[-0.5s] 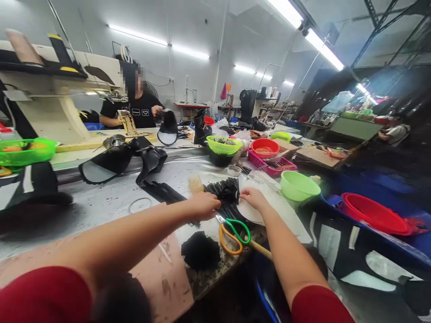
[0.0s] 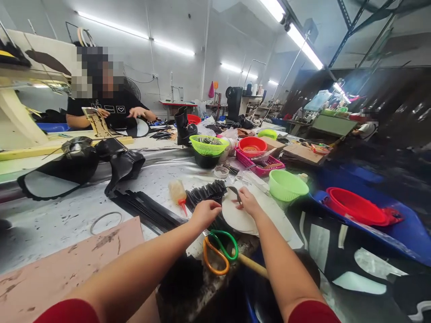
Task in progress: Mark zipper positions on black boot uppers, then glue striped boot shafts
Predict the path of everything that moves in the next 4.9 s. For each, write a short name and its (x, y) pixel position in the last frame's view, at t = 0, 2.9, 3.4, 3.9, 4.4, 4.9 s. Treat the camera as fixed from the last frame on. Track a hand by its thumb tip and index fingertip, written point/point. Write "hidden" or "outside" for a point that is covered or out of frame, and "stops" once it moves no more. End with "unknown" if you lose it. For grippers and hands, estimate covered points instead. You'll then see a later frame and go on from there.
white half-round toe piece: (232, 212) hidden outside outside outside outside

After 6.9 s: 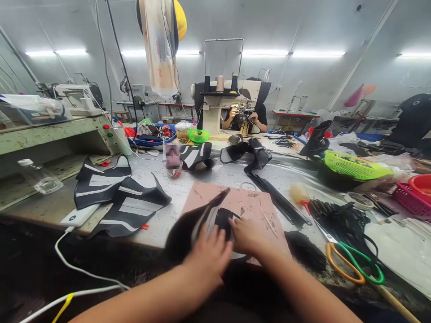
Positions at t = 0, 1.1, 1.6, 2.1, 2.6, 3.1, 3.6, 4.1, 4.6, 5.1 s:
black boot upper with white stripes: (202, 229) (210, 222) (212, 220) (213, 214) (214, 209) stops
white half-round toe piece: hidden hidden (203, 248) (209, 239) (214, 231) stops
glue squeeze bottle with red nozzle: (300, 195) (300, 188) (311, 182) (312, 200) (287, 200) (275, 197) (274, 196) (277, 209) (279, 216) (273, 233)
left hand: (228, 279)/(233, 246) (232, 215)/(236, 217) (233, 252)/(245, 226) unknown

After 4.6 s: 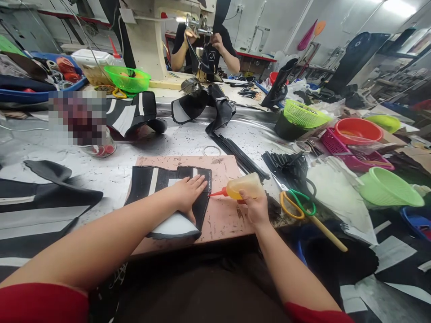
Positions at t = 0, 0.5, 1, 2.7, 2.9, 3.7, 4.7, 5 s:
black boot upper with white stripes: (170, 193) (172, 194) (172, 192) (170, 201) (169, 212) (168, 191) stops
glue squeeze bottle with red nozzle: (242, 188) (238, 208) (238, 222) (287, 187) (325, 205) (305, 199) (250, 179) (251, 181)
left hand: (197, 223)/(207, 183) (196, 226)/(207, 183) (196, 224)/(208, 182) (195, 205)/(186, 187) (177, 227)/(170, 223) (211, 219)/(207, 187) (211, 226)/(207, 188) (210, 226)/(207, 188)
right hand: (239, 191)/(244, 186) (236, 211)/(242, 199) (236, 225)/(245, 203) (278, 187)/(286, 177) (309, 198)/(311, 187) (282, 193)/(275, 186) (238, 182)/(251, 178) (241, 183)/(250, 174)

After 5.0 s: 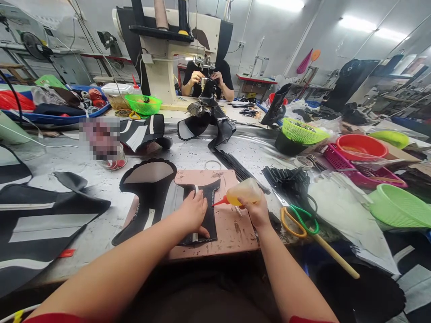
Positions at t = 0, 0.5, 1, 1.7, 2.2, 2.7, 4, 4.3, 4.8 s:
black boot upper with white stripes: (167, 203) (168, 202) (168, 200) (169, 201) (168, 202) (156, 201) stops
glue squeeze bottle with red nozzle: (242, 194) (245, 199) (248, 217) (250, 221) (254, 168) hidden (268, 167) stops
left hand: (208, 239)/(207, 200) (209, 238)/(207, 200) (209, 237)/(207, 200) (210, 237)/(208, 201) (206, 235)/(205, 199) (202, 222)/(197, 213) (199, 218)/(198, 223) (200, 227)/(200, 222) (212, 265)/(212, 241)
right hand: (238, 196)/(248, 188) (244, 206)/(249, 197) (247, 220)/(249, 206) (250, 226)/(254, 209) (249, 169)/(256, 157) unknown

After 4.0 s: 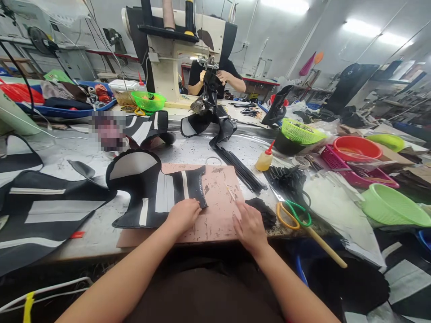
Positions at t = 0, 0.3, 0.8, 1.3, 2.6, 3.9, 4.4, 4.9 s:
black boot upper with white stripes: (159, 191) (160, 191) (159, 193) (159, 193) (183, 157) (287, 134) stops
white half-round toe piece: hidden hidden hidden hidden (150, 178) (287, 155) stops
left hand: (199, 208)/(198, 213) (200, 216)/(200, 211) (210, 249)/(211, 229) (176, 236)/(183, 220) (178, 135)/(185, 131) (248, 147)/(241, 148) unknown
right hand: (236, 218)/(234, 204) (265, 246)/(268, 251) (252, 257)/(242, 243) (229, 243)/(227, 233) (261, 155)/(269, 149) (263, 167)/(255, 162) (326, 238)/(331, 245) (393, 306)/(377, 305)

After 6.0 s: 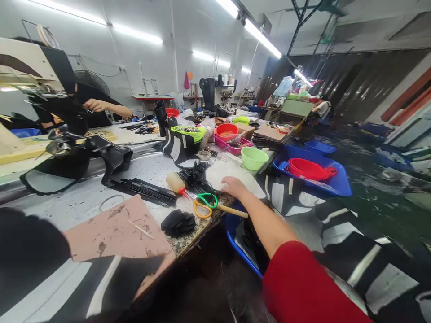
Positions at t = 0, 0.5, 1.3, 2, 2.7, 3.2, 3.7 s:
black boot upper with white stripes: (169, 305) (108, 259) (108, 259) outside hidden outside outside
white half-round toe piece: hidden (220, 176) (249, 144) (200, 209) (121, 280) outside outside
right hand: (224, 188)/(222, 184) (224, 184)/(223, 184) (248, 153)/(249, 154) (210, 212)/(215, 206) unknown

